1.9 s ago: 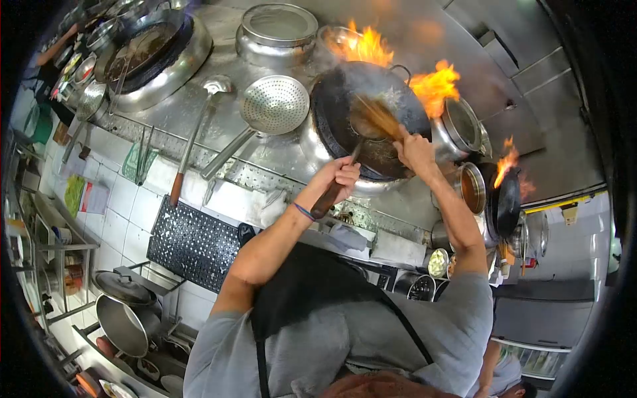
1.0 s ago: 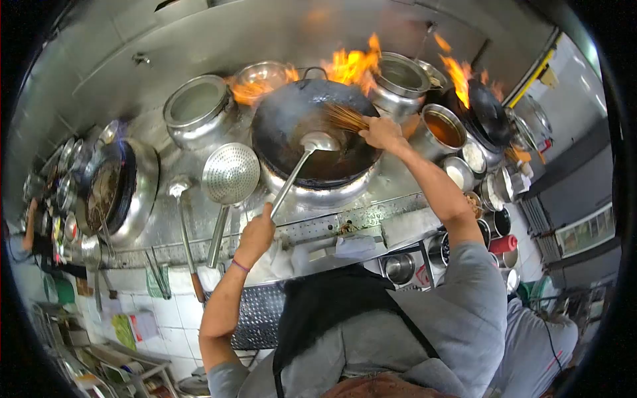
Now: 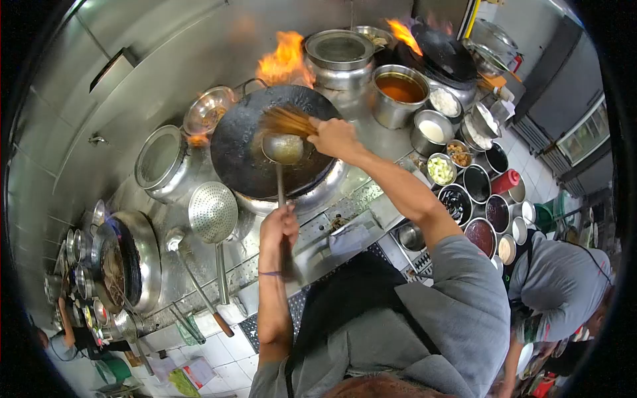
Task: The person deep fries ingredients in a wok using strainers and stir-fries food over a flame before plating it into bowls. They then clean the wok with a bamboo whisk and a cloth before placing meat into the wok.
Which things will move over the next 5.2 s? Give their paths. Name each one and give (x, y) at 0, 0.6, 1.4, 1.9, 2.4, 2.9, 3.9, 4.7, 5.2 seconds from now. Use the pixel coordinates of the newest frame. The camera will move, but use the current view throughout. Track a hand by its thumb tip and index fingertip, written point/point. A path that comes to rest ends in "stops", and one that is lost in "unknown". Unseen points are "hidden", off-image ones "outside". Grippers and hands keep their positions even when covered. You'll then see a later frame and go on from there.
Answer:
bamboo whisk: (296, 123) (380, 103) (272, 143) (272, 138) (273, 133) (274, 129) (270, 167) (315, 148) (295, 114)
steel ladle with wooden handle: (282, 191) (378, 168) hidden hidden hidden (377, 178) stops
perforated steel strainer: (213, 213) (213, 213) (213, 213) (213, 213) (213, 213) (213, 213) (217, 238) (223, 238) (223, 238)
left hand: (283, 206)/(292, 208) (383, 193)/(374, 181) (287, 273)/(279, 257) (241, 305)/(237, 293) (237, 299)/(232, 287) (267, 274)/(262, 265) (251, 307)/(236, 304) (249, 321)/(236, 317) (236, 336)/(227, 334)
right hand: (312, 139)/(317, 125) (387, 124)/(388, 121) (277, 150)/(269, 139) (271, 200)/(264, 191) (279, 204)/(272, 197) (286, 137)/(295, 130) (287, 170)/(278, 156) (331, 148)/(315, 138) (316, 110)/(298, 104)

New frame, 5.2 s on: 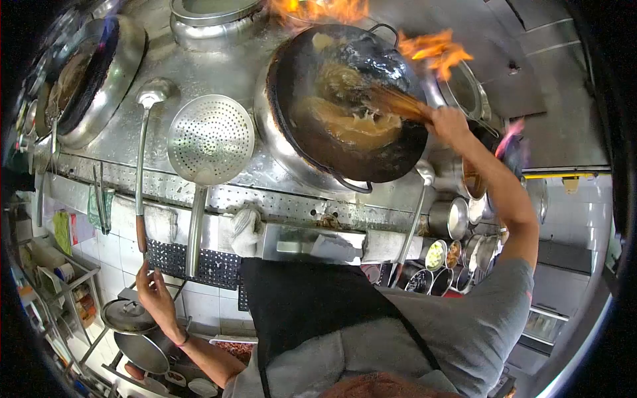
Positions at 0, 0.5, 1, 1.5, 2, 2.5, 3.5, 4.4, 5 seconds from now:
black wok: (350, 103) (350, 103) (350, 103) (354, 100) (350, 107) (356, 114) (362, 40) (355, 117) (359, 98)
bamboo whisk: (403, 105) (376, 85) (361, 72) (328, 105) (428, 159) (467, 219) (425, 247) (510, 174) (310, 90)
left hand: (154, 270)/(145, 260) (145, 263)/(140, 253) (173, 251)/(168, 237) (371, 190)/(363, 187) (362, 207)/(354, 199) (358, 223)/(339, 207) (387, 147)/(362, 156) (389, 211)/(370, 214) (374, 192)/(359, 189)
right hand: (423, 125)/(415, 102) (404, 104)/(394, 83) (378, 101)/(379, 76) (346, 135)/(347, 119) (432, 197)/(445, 177) (441, 262)/(459, 245) (411, 284)/(422, 269) (501, 211)/(507, 181) (334, 133)/(334, 105)

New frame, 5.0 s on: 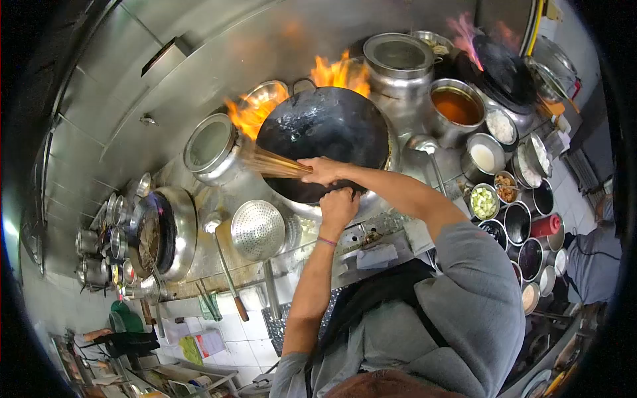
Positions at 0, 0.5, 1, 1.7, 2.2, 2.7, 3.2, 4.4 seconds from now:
black wok: (323, 142) (323, 145) (321, 148) (321, 148) (321, 148) (329, 147) (380, 212) (329, 172)
bamboo whisk: (281, 166) (298, 170) (318, 176) (379, 127) (418, 201) (416, 215) stops
small white cloth: hidden hidden hidden (266, 282) (313, 236) (330, 204) hidden (316, 257)
steel bowl of orange meat pieces: hidden hidden hidden hidden hidden outside outside (447, 331)
left hand: (359, 195)/(348, 200) (359, 192)/(348, 199) (312, 249)/(288, 242) (258, 279)/(280, 264) (306, 225)/(324, 226) (336, 209)/(335, 197) (505, 237)/(512, 219) (311, 238)/(315, 242)
right hand: (305, 180)/(298, 163) (321, 180)/(314, 166) (342, 181)/(332, 166) (381, 142)/(384, 127) (418, 220)/(427, 209) (448, 308)/(460, 301) outside (454, 339)/(461, 320)

